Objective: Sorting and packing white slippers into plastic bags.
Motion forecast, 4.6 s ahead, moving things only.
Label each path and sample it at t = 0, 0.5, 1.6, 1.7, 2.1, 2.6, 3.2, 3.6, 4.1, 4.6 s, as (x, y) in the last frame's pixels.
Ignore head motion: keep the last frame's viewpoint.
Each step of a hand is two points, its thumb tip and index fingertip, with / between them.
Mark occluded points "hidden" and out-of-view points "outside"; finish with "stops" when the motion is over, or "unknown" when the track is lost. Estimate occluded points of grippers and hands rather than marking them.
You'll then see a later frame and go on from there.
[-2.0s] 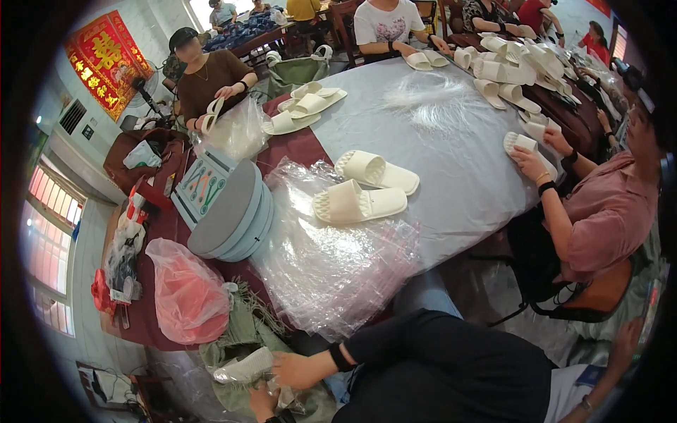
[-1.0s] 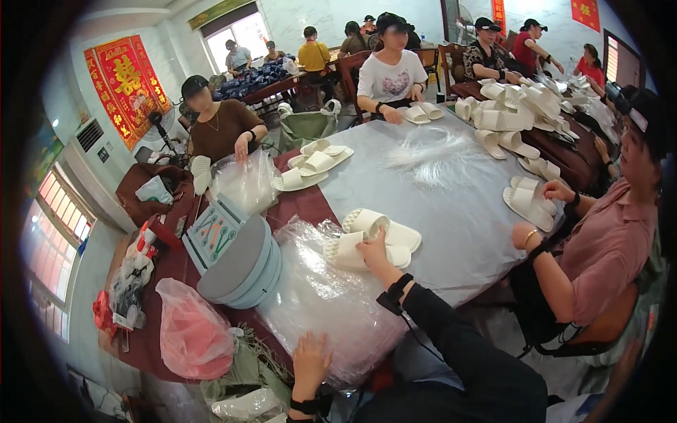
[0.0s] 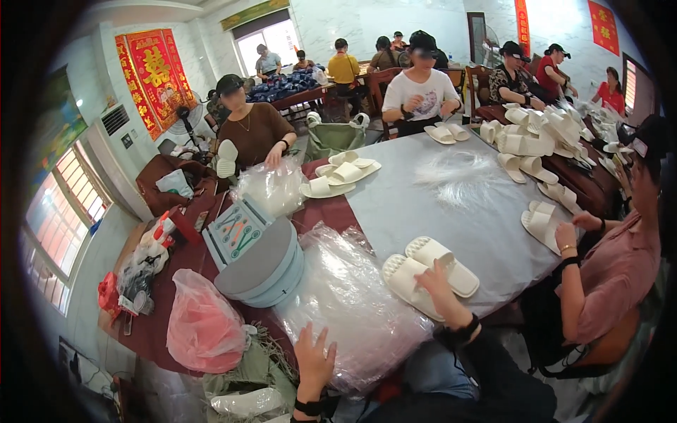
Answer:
white slipper: (443, 264) (440, 270) (440, 270) (440, 270) (440, 270) (440, 270) (440, 270) (440, 270) (444, 262) (435, 251)
left hand: (335, 346)/(326, 329) (309, 335)/(312, 322) (279, 282)/(297, 274) (284, 269)/(303, 261) (277, 271)/(301, 266) (416, 332)/(418, 317) (428, 332)/(429, 317) (442, 339)/(442, 323) (346, 357)/(341, 343) (337, 352)/(330, 335)
right hand: (419, 274)/(421, 265) (332, 405)/(319, 393) (332, 362)/(317, 360) (335, 353)/(322, 351) (338, 356)/(323, 354) (398, 250)/(387, 248) (374, 280)/(372, 271) (403, 252)/(403, 247) (425, 288)/(423, 282) (436, 277)/(431, 263)

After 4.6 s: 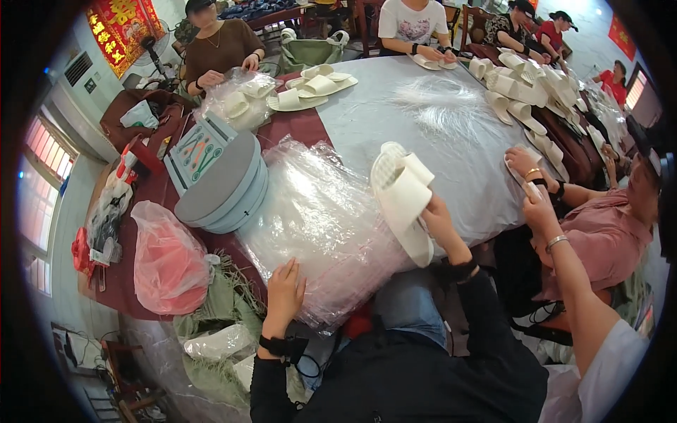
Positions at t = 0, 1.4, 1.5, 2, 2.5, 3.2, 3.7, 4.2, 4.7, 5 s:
white slipper: (402, 209) (349, 312) (351, 311) (349, 303) (349, 276) (367, 297) (383, 312) (382, 320) (346, 302) (341, 295)
white slipper: (415, 174) (363, 270) (365, 268) (367, 264) (370, 242) (366, 254) (371, 267) (375, 277) (357, 257) (358, 255)
left hand: (304, 281)/(297, 262) (279, 253)/(276, 244) (278, 249)/(275, 242) (290, 259)/(286, 250) (302, 261)/(293, 247) (295, 246)/(293, 239) (305, 273)/(309, 264) (317, 267)/(314, 252) (295, 255)/(280, 229) (308, 262)/(289, 233)
right hand: (414, 204)/(408, 188) (360, 309)/(338, 291) (360, 309)/(338, 290) (357, 304)/(337, 288) (359, 281)/(344, 259) (380, 296)/(362, 279) (397, 307)/(379, 293) (399, 316)/(376, 301) (360, 300)/(342, 282) (349, 294)/(335, 277)

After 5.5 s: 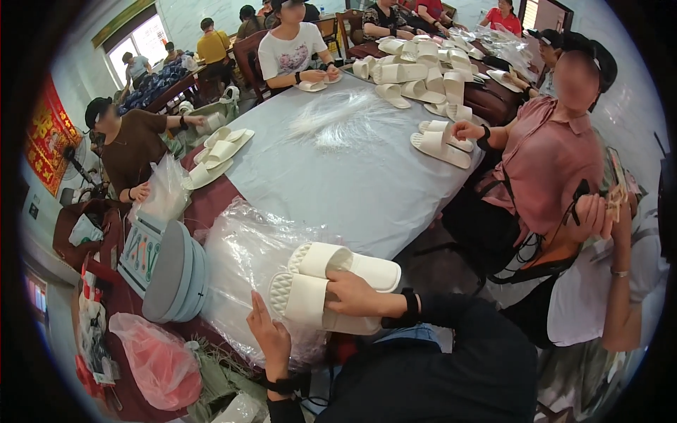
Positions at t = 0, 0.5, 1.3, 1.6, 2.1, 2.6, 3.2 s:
white slipper: (317, 302) (318, 300) (320, 286) (318, 296) (310, 306) (287, 301) (296, 306)
white slipper: (342, 264) (341, 263) (309, 255) (321, 256) (319, 267) (310, 265) (306, 269)
left hand: (275, 321)/(255, 295) (273, 314)/(255, 284) (289, 297)/(266, 277) (275, 306)/(250, 285) (282, 307)/(249, 289) (267, 321)/(254, 299) (273, 323)/(260, 304)
right hand: (328, 303)/(330, 293) (337, 297)/(325, 287) (322, 279)/(313, 274) (322, 289)/(310, 283) (317, 295)/(304, 289) (300, 299)/(293, 291) (347, 229)/(351, 207)

